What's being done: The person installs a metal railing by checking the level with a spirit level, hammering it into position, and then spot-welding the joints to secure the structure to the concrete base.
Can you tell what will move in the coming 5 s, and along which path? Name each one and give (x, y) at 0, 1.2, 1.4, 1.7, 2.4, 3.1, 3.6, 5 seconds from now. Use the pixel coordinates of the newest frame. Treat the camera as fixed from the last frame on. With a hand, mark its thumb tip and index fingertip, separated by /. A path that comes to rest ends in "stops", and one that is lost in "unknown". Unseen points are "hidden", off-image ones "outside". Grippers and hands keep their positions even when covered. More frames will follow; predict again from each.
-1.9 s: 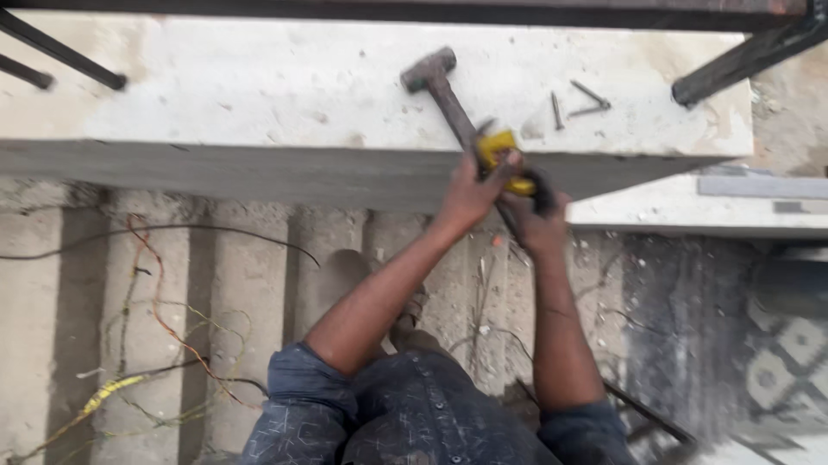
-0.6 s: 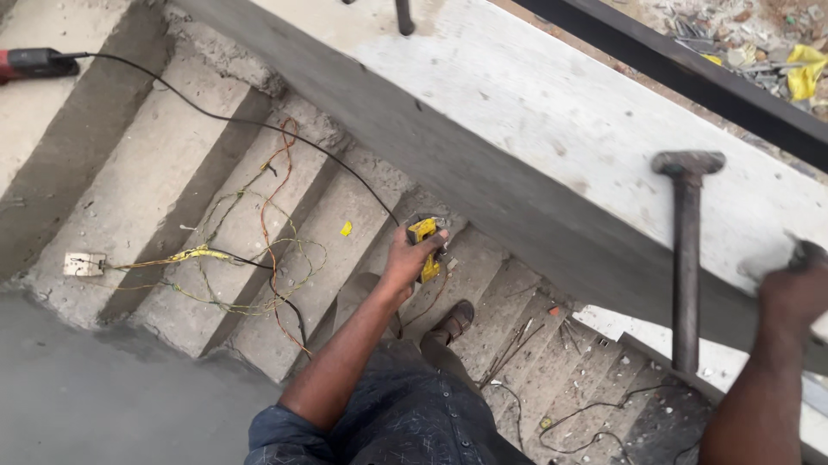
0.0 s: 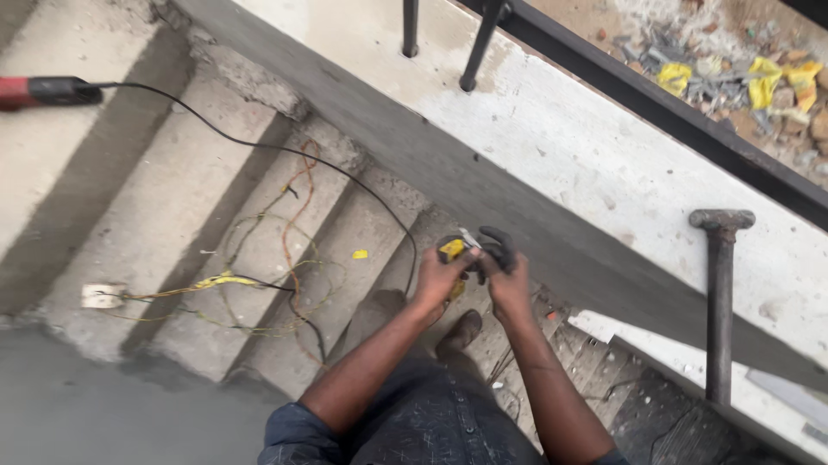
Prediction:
steel hammer: (719, 291) (719, 291) (719, 291) (719, 291) (719, 291) (719, 291) (723, 274) (497, 108)
small yellow spirit level: (454, 260) (331, 238) (372, 154) (362, 107) (338, 2) (324, 8) stops
bunch of steel nails: (470, 242) hidden hidden hidden hidden (343, 25) stops
left hand: (474, 254)/(471, 251) (345, 217)/(339, 214) (391, 150)/(382, 141) (356, 46)/(352, 35) (370, 25)/outside (465, 84)/(461, 78) (466, 85)/(459, 83) (464, 91)/(456, 86)
right hand: (476, 252)/(479, 233) (473, 97)/(473, 99) (464, 93)/(464, 94) (479, 88)/(471, 89) (474, 86)/(473, 88) (503, 109)/(507, 108) (704, 258)/(735, 262) (490, 113)/(512, 95)

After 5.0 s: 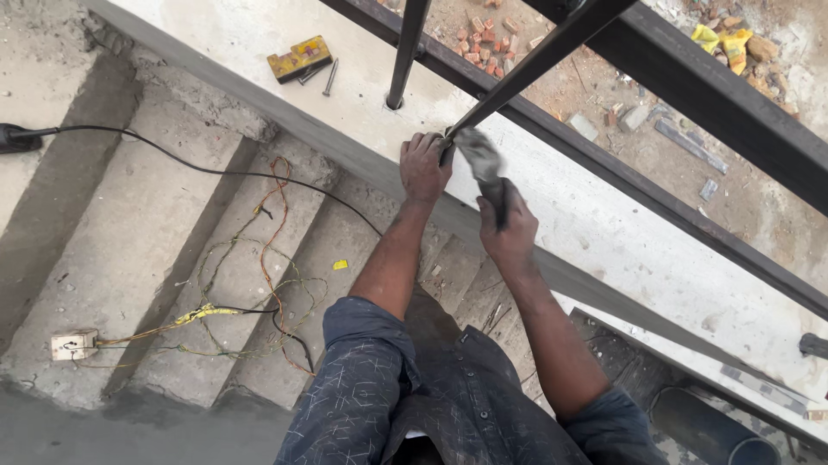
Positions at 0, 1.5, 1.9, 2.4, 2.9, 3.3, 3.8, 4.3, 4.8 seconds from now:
steel hammer: (492, 185) (484, 210) (464, 202) (466, 211) (467, 220) (471, 223) (464, 228) (500, 234) (569, 271)
left hand: (451, 145)/(444, 141) (463, 176)/(447, 147) (463, 178)/(439, 142) (463, 181)/(446, 143) (393, 222)/(368, 191) (362, 257)/(360, 255) (356, 280)/(341, 253) (363, 266)/(350, 243) (531, 86)/(529, 33)
right hand: (486, 193)/(505, 173) (492, 200)/(504, 166) (474, 202)/(487, 170) (477, 199)/(491, 166) (470, 196)/(480, 167) (471, 204)/(486, 183) (465, 200)/(479, 180) (490, 216)/(505, 196) (542, 246)/(560, 222)

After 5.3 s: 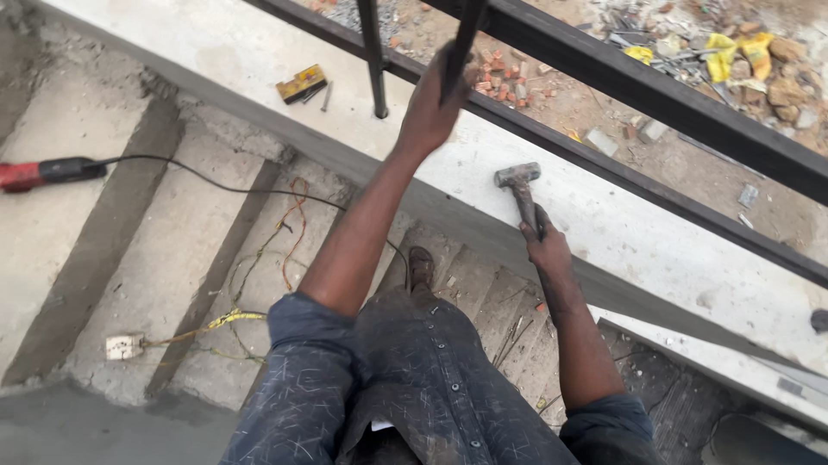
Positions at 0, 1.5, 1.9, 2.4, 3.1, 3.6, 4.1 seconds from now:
steel hammer: (530, 221) (543, 210) (547, 208) (537, 199) (541, 206) stops
small yellow spirit level: (301, 84) (301, 84) (305, 65) (292, 94) outside outside outside
bunch of steel nails: (320, 96) (329, 85) (312, 88) (286, 92) outside outside hidden
left hand: (468, 80)/(455, 50) (328, 101)/(325, 94) (311, 79)/(294, 61) (301, 82)/(280, 85) outside outside outside
right hand: (522, 224)/(537, 203) (538, 224)/(552, 205) (544, 218)/(555, 201) (535, 207)/(548, 189) (543, 221)/(554, 201) stops

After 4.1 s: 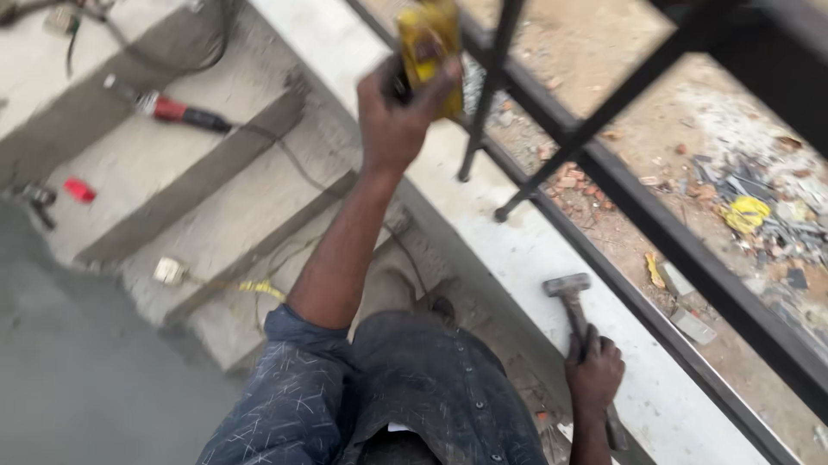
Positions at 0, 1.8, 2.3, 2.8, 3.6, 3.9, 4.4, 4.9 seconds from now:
steel hammer: (577, 323) hidden hidden (153, 184) (117, 203) (140, 186) (143, 146) (146, 108)

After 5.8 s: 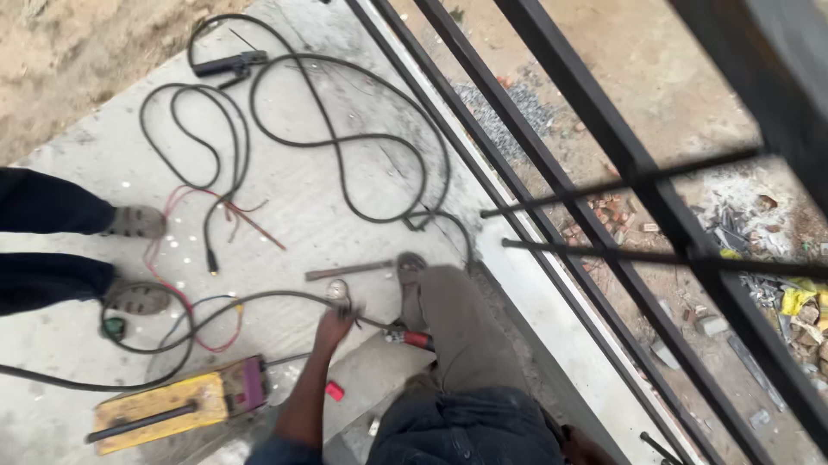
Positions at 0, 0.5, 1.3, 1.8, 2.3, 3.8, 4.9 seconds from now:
steel hammer: (560, 452) (535, 350) (282, 309) (246, 195) (325, 105) stops
bunch of steel nails: (349, 316) (300, 310) hidden hidden outside hidden hidden
left hand: (366, 298)/(350, 308) (314, 301)/(285, 312) (47, 346)/(56, 335) outside outside outside (327, 17)/(330, 25)
right hand: (549, 438)/(555, 423) (530, 393)/(528, 361) (294, 364)/(317, 304) (257, 247)/(291, 218) (325, 128)/(341, 119) (363, 16)/(377, 20) (338, 17)/(341, 15)

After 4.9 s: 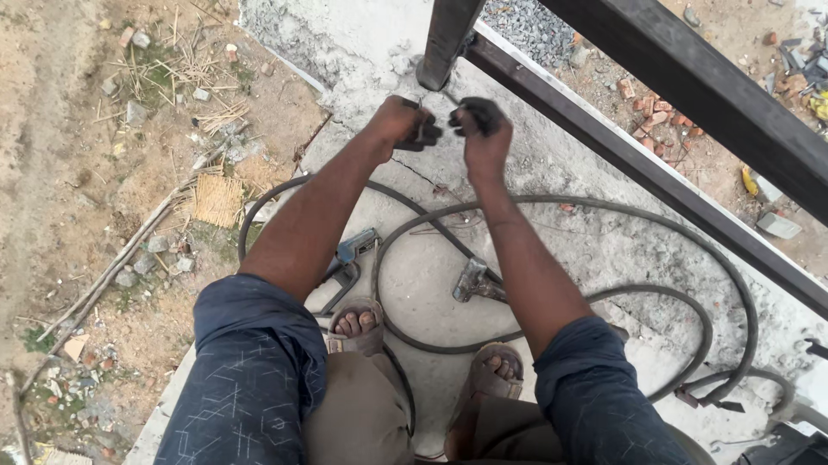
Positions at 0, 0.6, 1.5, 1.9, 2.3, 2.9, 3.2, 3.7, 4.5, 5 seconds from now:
steel hammer: (498, 289) (498, 289) (498, 289) (498, 289) (508, 293) (495, 250) (498, 203) (523, 214) (528, 242) (528, 242)
left hand: (425, 110)/(431, 121) (446, 96)/(415, 51) (426, 95)/(424, 87) (440, 91)/(434, 87) (443, 100)/(439, 94) (442, 88)/(408, 61) (433, 117)/(427, 100) (464, 147)/(469, 125) (465, 110)/(473, 94) (419, 303)/(422, 276)
right hand: (456, 111)/(460, 103) (448, 92)/(451, 87) (453, 82)/(454, 80) (449, 89)/(450, 84) (496, 291)/(490, 260) (481, 242)/(484, 231) (478, 203)/(499, 192) (503, 225)/(533, 217) (621, 193)/(652, 168) (630, 190)/(649, 181)

